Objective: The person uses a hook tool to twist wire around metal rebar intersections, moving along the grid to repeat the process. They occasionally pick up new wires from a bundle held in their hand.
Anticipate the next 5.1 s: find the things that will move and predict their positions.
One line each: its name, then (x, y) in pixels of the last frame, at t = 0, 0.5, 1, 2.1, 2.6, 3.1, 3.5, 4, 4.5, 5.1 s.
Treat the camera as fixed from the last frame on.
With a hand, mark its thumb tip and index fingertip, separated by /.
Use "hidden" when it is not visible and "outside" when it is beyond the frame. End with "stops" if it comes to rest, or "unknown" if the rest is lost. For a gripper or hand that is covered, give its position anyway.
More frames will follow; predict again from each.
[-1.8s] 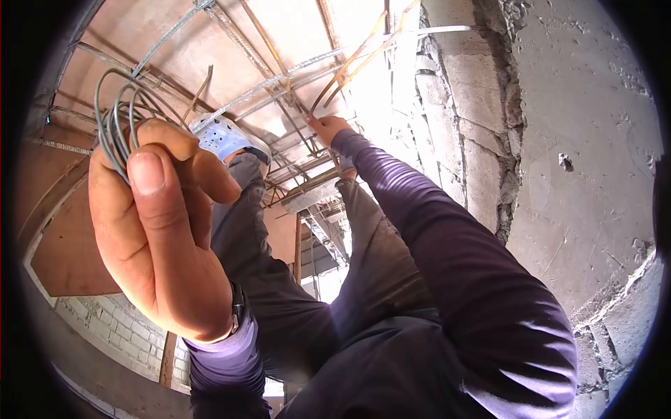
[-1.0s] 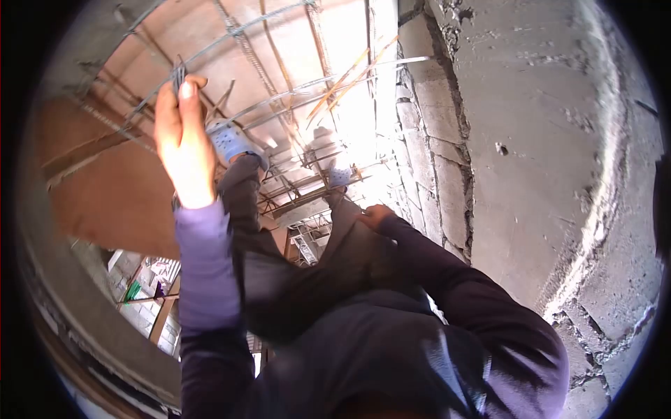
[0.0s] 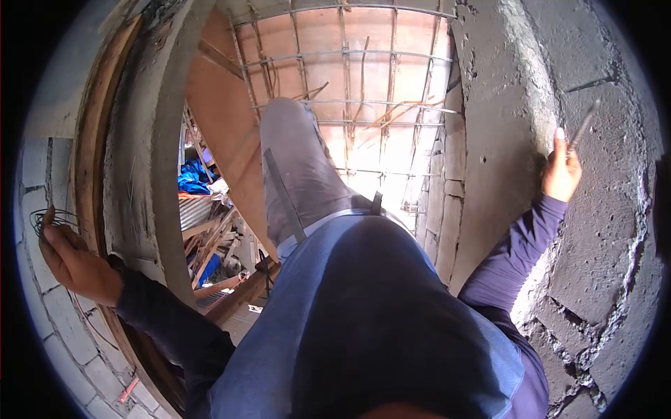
bundle of tie wires: (48, 222) (72, 210) (129, 167) (138, 135) (158, 134) (119, 127) (163, 52) (215, 25) (260, 114) (264, 122)
metal hook tool: (579, 134) (573, 133) (577, 137) (553, 121) (549, 114) (424, 181) (351, 218) (342, 192) (360, 34) (342, 53)
left hand: (48, 233)/(47, 211) (71, 215)/(79, 192) (128, 165)/(136, 152) (141, 137)/(153, 128) (163, 135)/(174, 125) (124, 125)/(131, 118) (171, 49)/(166, 42) (224, 19)/(218, 16) (269, 114)/(263, 116) (269, 122)/(265, 123)
right hand: (558, 132)/(553, 151) (549, 136)/(545, 148) (555, 135)/(552, 152) (540, 128)/(562, 140) (536, 127)/(549, 146) (392, 200)/(394, 196) (353, 232)/(362, 232) (351, 191)/(357, 196) (349, 48)/(346, 59) (334, 62)/(333, 76)

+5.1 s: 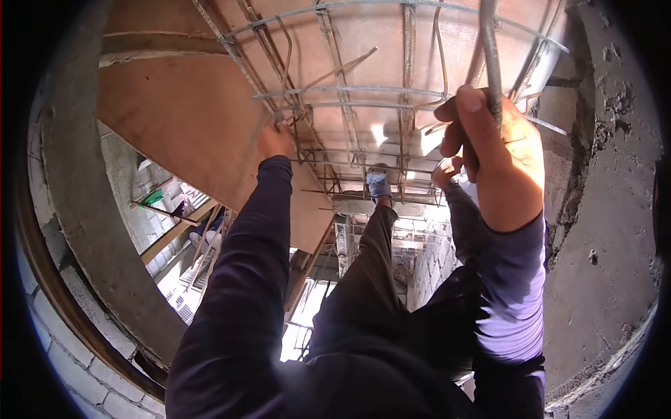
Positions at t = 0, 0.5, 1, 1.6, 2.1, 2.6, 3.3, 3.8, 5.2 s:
bundle of tie wires: (276, 124) (270, 125) (270, 129) (268, 129) (264, 128) (255, 101) (257, 105) (259, 104) hidden
metal hook tool: (491, 58) (453, 52) (460, 56) (442, 65) (428, 62) (419, 70) (413, 73) (401, 75) (569, 26)
left hand: (284, 123)/(278, 124) (276, 121)/(270, 123) (275, 127)/(269, 128) (273, 127)/(269, 126) (270, 128)/(265, 126) (260, 99)/(257, 100) (262, 102)/(255, 104) (266, 104)/(257, 104) unknown
right hand: (472, 91)/(448, 120) (438, 99)/(423, 124) (445, 101)/(428, 121) (431, 102)/(418, 119) (407, 111)/(400, 130) (405, 121)/(403, 137) (401, 123)/(403, 141) (398, 124)/(405, 143) (546, 35)/(509, 32)

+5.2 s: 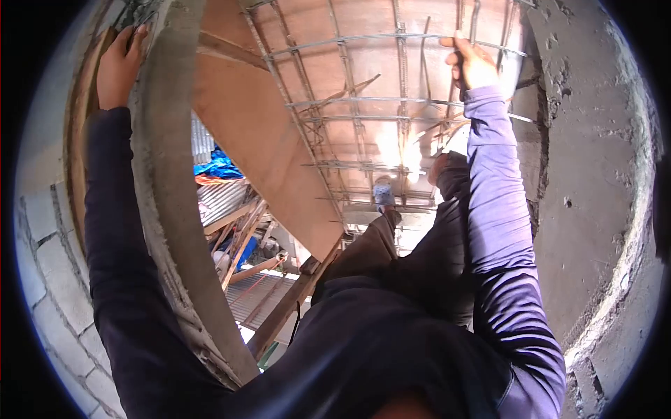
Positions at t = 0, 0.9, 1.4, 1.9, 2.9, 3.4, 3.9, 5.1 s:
metal hook tool: (473, 26) (437, 70) (430, 71) (426, 73) stops
left hand: (143, 29)/(130, 29) (146, 31)/(145, 40) (144, 31)/(148, 39) (146, 29)/(148, 35) unknown
right hand: (458, 36)/(442, 41) (423, 79)/(421, 81) (415, 81)/(414, 84) (411, 83)/(408, 86) unknown

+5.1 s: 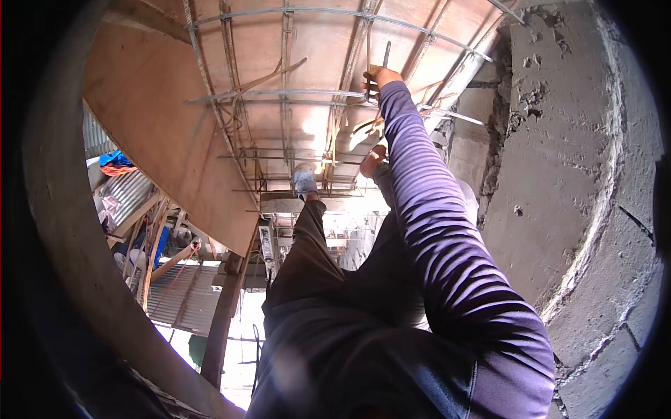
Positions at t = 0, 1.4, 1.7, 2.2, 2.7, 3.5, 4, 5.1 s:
bundle of tie wires: hidden hidden hidden (382, 187) (401, 267) (362, 308) (353, 316) (372, 314)
metal hook tool: (386, 59) (378, 62) (380, 57) (446, 70) (550, 273) (401, 326) (418, 327) (445, 296)
single tie wire: hidden hidden hidden (382, 138) (459, 295) hidden hidden (404, 324)
right hand: (373, 69)/(367, 69) (364, 76)/(360, 76) (373, 69)/(368, 72) (418, 100)/(403, 93) (530, 283)/(512, 292) (394, 340)/(404, 335) (392, 349)/(405, 328) (426, 318)/(419, 325)

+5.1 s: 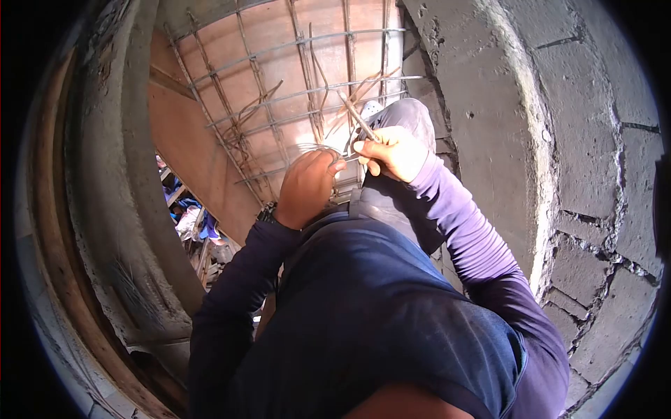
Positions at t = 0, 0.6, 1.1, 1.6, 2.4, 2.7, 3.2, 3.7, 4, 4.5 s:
bundle of tie wires: (320, 150) (303, 137) (297, 110) (294, 108) (276, 89) (276, 81) (268, 90) (264, 119) (271, 137) (278, 145)
metal hook tool: (362, 124) (359, 120) (357, 90) (320, 95) (340, 67) (329, 69) (329, 75) stops
single tie wire: (350, 158) (338, 144) (334, 105) (320, 105) (284, 75) (285, 67) (278, 75) (270, 105) (276, 115) (287, 132)
left hand: (340, 164)/(336, 160) (305, 137)/(317, 138) (312, 101)/(316, 116) (308, 101)/(314, 119) (286, 82)/(290, 82) (285, 75)/(290, 75) (278, 82)/(283, 83) (273, 112)/(277, 112) (279, 131)/(284, 132) (289, 137)/(293, 137)
right hand: (362, 146)/(367, 162) (358, 144)/(362, 160) (351, 113)/(356, 129) (324, 101)/(330, 118) (332, 70)/(329, 73) (324, 75)/(320, 79) (327, 81)/(319, 82) (327, 84)/(320, 84) (325, 89)/(320, 84) (328, 84)/(318, 85)

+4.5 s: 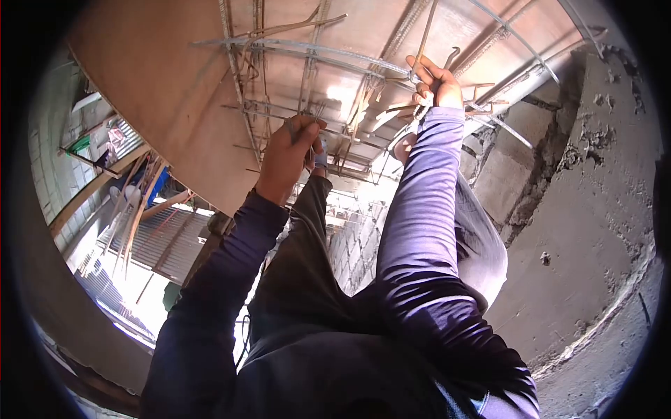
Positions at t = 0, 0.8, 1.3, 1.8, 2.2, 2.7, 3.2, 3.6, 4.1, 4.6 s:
bundle of tie wires: (290, 129) (300, 120) (303, 125) (337, 106) (339, 164) (315, 169) (308, 144) (296, 73) (296, 47) (298, 41)
metal hook tool: (448, 65) (450, 60) (446, 63) (438, 62) (448, 67) (446, 67) (445, 65) (454, 60) (453, 47) (450, 43)
single tie wire: (318, 113) (327, 104) (347, 99) (368, 95) hidden hidden hidden (322, 94) (325, 61) (323, 55)
left hand: (316, 126)/(323, 128) (324, 118)/(332, 121) (326, 118)/(333, 126) (358, 113)/(363, 114) (357, 164)/(362, 174) (334, 170)/(339, 177) (326, 138)/(329, 148) (294, 58)/(300, 56) (292, 36)/(293, 30) (295, 28)/(298, 25)
right hand: (434, 69)/(417, 56) (435, 66)/(420, 58) (431, 72)/(420, 57) (408, 81)/(408, 60) (437, 72)/(421, 59) (434, 74)/(420, 58) (428, 74)/(420, 60) (428, 71)/(420, 56) (434, 51)/(422, 51) (432, 45)/(421, 46)

